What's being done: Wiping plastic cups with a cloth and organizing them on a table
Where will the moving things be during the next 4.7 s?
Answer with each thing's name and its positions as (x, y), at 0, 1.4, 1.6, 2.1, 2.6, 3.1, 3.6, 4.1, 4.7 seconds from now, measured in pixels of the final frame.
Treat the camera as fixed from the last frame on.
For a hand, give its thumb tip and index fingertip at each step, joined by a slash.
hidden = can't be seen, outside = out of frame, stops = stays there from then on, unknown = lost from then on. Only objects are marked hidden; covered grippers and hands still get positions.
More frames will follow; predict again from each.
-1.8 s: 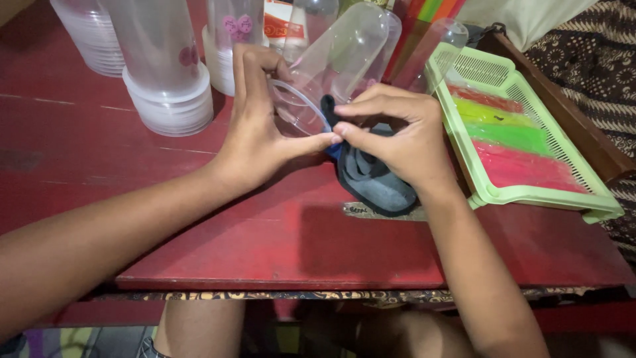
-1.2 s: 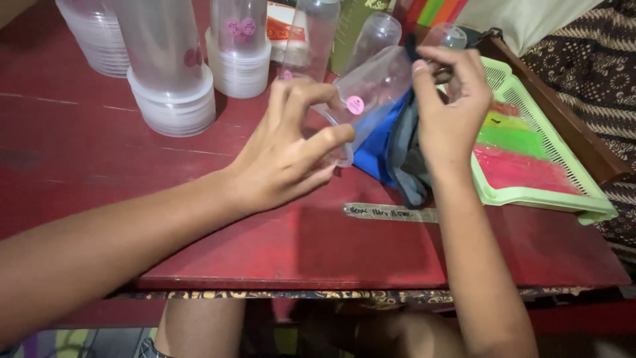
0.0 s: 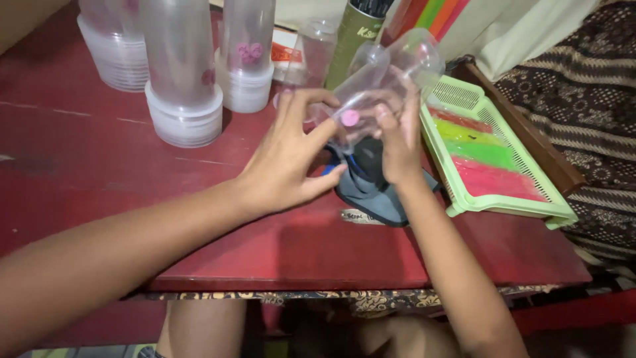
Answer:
clear plastic cup with pink sticker: (380, 87) (443, 57) (452, 52) (430, 72) (417, 86) (416, 86) (421, 77) (429, 83) (429, 83)
stack of clear plastic cups: (180, 70) (180, 70) (180, 70) (180, 70) (180, 70) (180, 70) (180, 70) (219, 50) (289, 106)
left hand: (343, 165)/(337, 136) (346, 210)/(358, 177) (346, 210)/(357, 177) (347, 210)/(356, 176) (346, 211)/(356, 175) (345, 206)/(363, 165) (295, 75)/(304, 38) (256, 31)/outside (307, 144)/(323, 83)
right hand: (379, 107)/(395, 72) (441, 58)/(513, 20) (447, 63)/(503, 17) (434, 82)/(460, 43) (415, 84)/(444, 63) (410, 88)/(444, 52) (378, 82)/(393, 57) (370, 87)/(381, 69) (320, 125)/(321, 89)

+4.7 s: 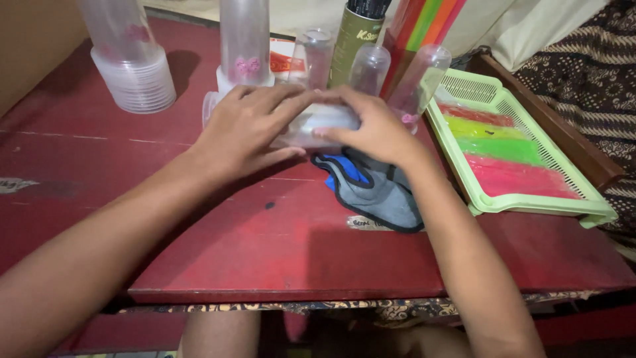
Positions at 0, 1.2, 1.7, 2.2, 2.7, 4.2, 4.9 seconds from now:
stack of clear plastic cups: (288, 117) (288, 122) (286, 121) (277, 120) (278, 103) (173, 73) (169, 76)
clear plastic cup with pink sticker: hidden hidden hidden hidden (391, 88) (352, 87) (324, 97)
left hand: (306, 155)/(316, 92) (270, 143)/(271, 98) (270, 149)/(266, 99) (261, 144)/(261, 92) (268, 138)/(257, 76) (193, 134)/(154, 135) (325, 162)/(303, 67)
right hand: (318, 135)/(318, 98) (348, 168)/(331, 117) (353, 159)/(332, 115) (347, 154)/(330, 112) (401, 107)/(402, 66) (339, 135)/(386, 29) (312, 150)/(357, 55)

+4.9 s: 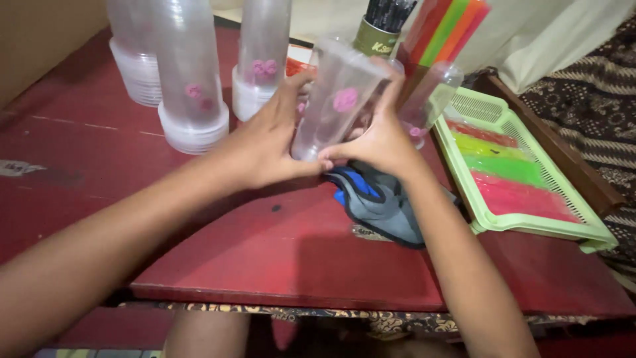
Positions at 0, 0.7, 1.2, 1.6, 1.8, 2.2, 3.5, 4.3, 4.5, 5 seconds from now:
clear plastic cup with pink sticker: (336, 104) (309, 138) (293, 148) (286, 137) (284, 138) (278, 130) (286, 126) (286, 132) (295, 146) (293, 156)
left hand: (334, 169)/(319, 74) (307, 166)/(320, 110) (314, 174)/(302, 122) (304, 161)/(295, 117) (301, 155)/(294, 116) (302, 145)/(284, 113) (299, 156)/(271, 112) (303, 159)/(277, 111) (321, 186)/(298, 101) (310, 191)/(324, 139)
right hand: (320, 156)/(370, 65) (322, 168)/(325, 126) (318, 136)/(315, 152) (322, 136)/(302, 134) (323, 146)/(302, 143) (313, 137)/(299, 137) (327, 122)/(311, 127) (318, 126)/(314, 129) (319, 126)/(316, 135) (298, 171)/(319, 117)

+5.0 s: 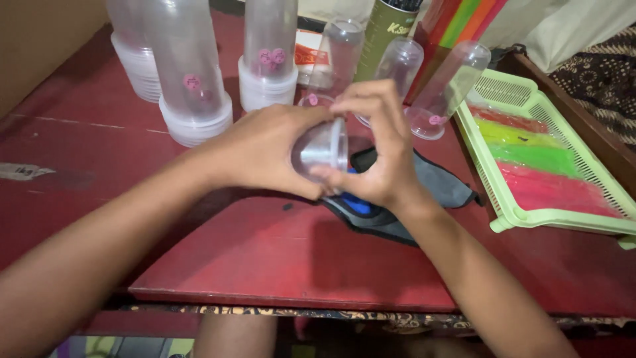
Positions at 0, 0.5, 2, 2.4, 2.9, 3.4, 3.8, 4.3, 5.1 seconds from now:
clear plastic cup with pink sticker: (306, 151) (312, 146) (322, 147) (323, 148) (327, 149) (324, 146) (297, 128) (269, 134) (269, 130)
left hand: (325, 188)/(340, 131) (344, 180)/(345, 118) (358, 171)/(350, 139) (359, 172)/(356, 135) (363, 176)/(359, 138) (356, 186)/(357, 108) (324, 161)/(311, 94) (308, 163)/(293, 113) (303, 152)/(290, 107)
right hand: (312, 168)/(334, 108) (339, 119)/(342, 108) (361, 106)/(360, 111) (363, 105)/(364, 114) (362, 100)/(364, 117) (410, 78)/(407, 79) (334, 116)/(320, 125) (328, 133)/(304, 132) (333, 121)/(317, 137)

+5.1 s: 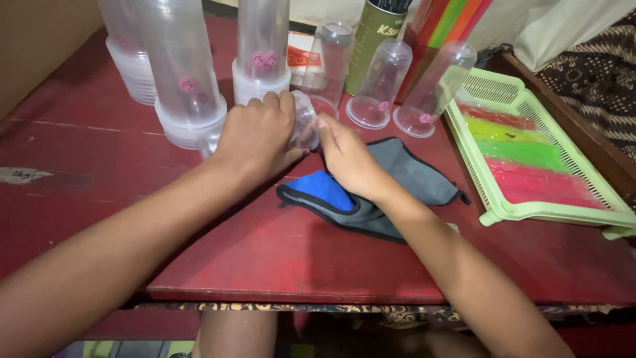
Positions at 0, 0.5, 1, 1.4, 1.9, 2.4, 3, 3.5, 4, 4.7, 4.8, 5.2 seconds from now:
clear plastic cup with pink sticker: (262, 131) (266, 134) (289, 144) (302, 139) (313, 132) (319, 140) (316, 134) (303, 123) (276, 133) stops
left hand: (296, 153)/(282, 109) (299, 161)/(300, 105) (333, 166)/(317, 114) (329, 169)/(313, 125) (323, 164)/(330, 84) (306, 176)/(312, 124) (323, 170)/(318, 105) (322, 162)/(298, 97) (322, 141)/(302, 114) (316, 123)/(284, 106) (315, 125)/(284, 103) (321, 131)/(297, 112)
right hand: (324, 122)/(309, 138) (324, 126)/(306, 126) (340, 101)/(326, 153) (339, 102)/(327, 154) (366, 93)/(357, 132) (363, 94)/(337, 130) (364, 89)/(346, 135) (351, 96)/(342, 121) (327, 139)/(312, 134) (323, 128)/(322, 131) (323, 127)/(324, 133) (333, 127)/(338, 131)

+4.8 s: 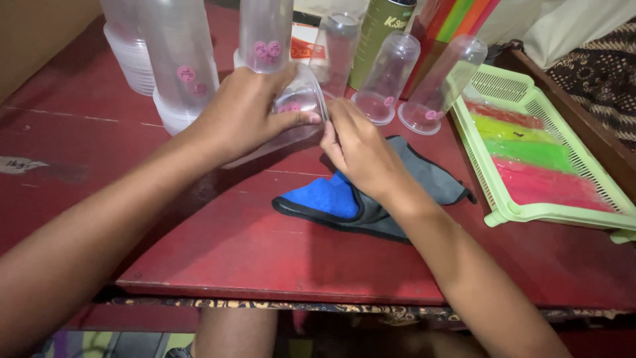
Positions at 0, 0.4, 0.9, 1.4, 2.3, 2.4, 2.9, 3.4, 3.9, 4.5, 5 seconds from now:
clear plastic cup with pink sticker: (273, 124) (274, 128) (283, 125) (266, 142) (264, 133) (266, 133) (273, 140) (285, 142) (278, 150) (283, 154) (284, 176)
left hand: (319, 120)/(287, 97) (325, 128)/(301, 107) (311, 142)/(298, 108) (320, 127)/(310, 76) (318, 111)/(291, 92) (320, 109)/(294, 83) (328, 108)/(298, 93) (340, 142)/(315, 108) (324, 120)/(299, 114) (339, 138)/(334, 102) (304, 178)/(351, 112)
right hand: (327, 123)/(328, 129) (338, 123)/(342, 127) (339, 122)/(342, 123) (333, 132)/(334, 133) (317, 116)/(310, 122) (316, 111)/(305, 117) (325, 101)/(314, 110) (327, 110)/(313, 110) (325, 114)/(322, 131) (334, 136)/(327, 144) (339, 159)/(319, 151)

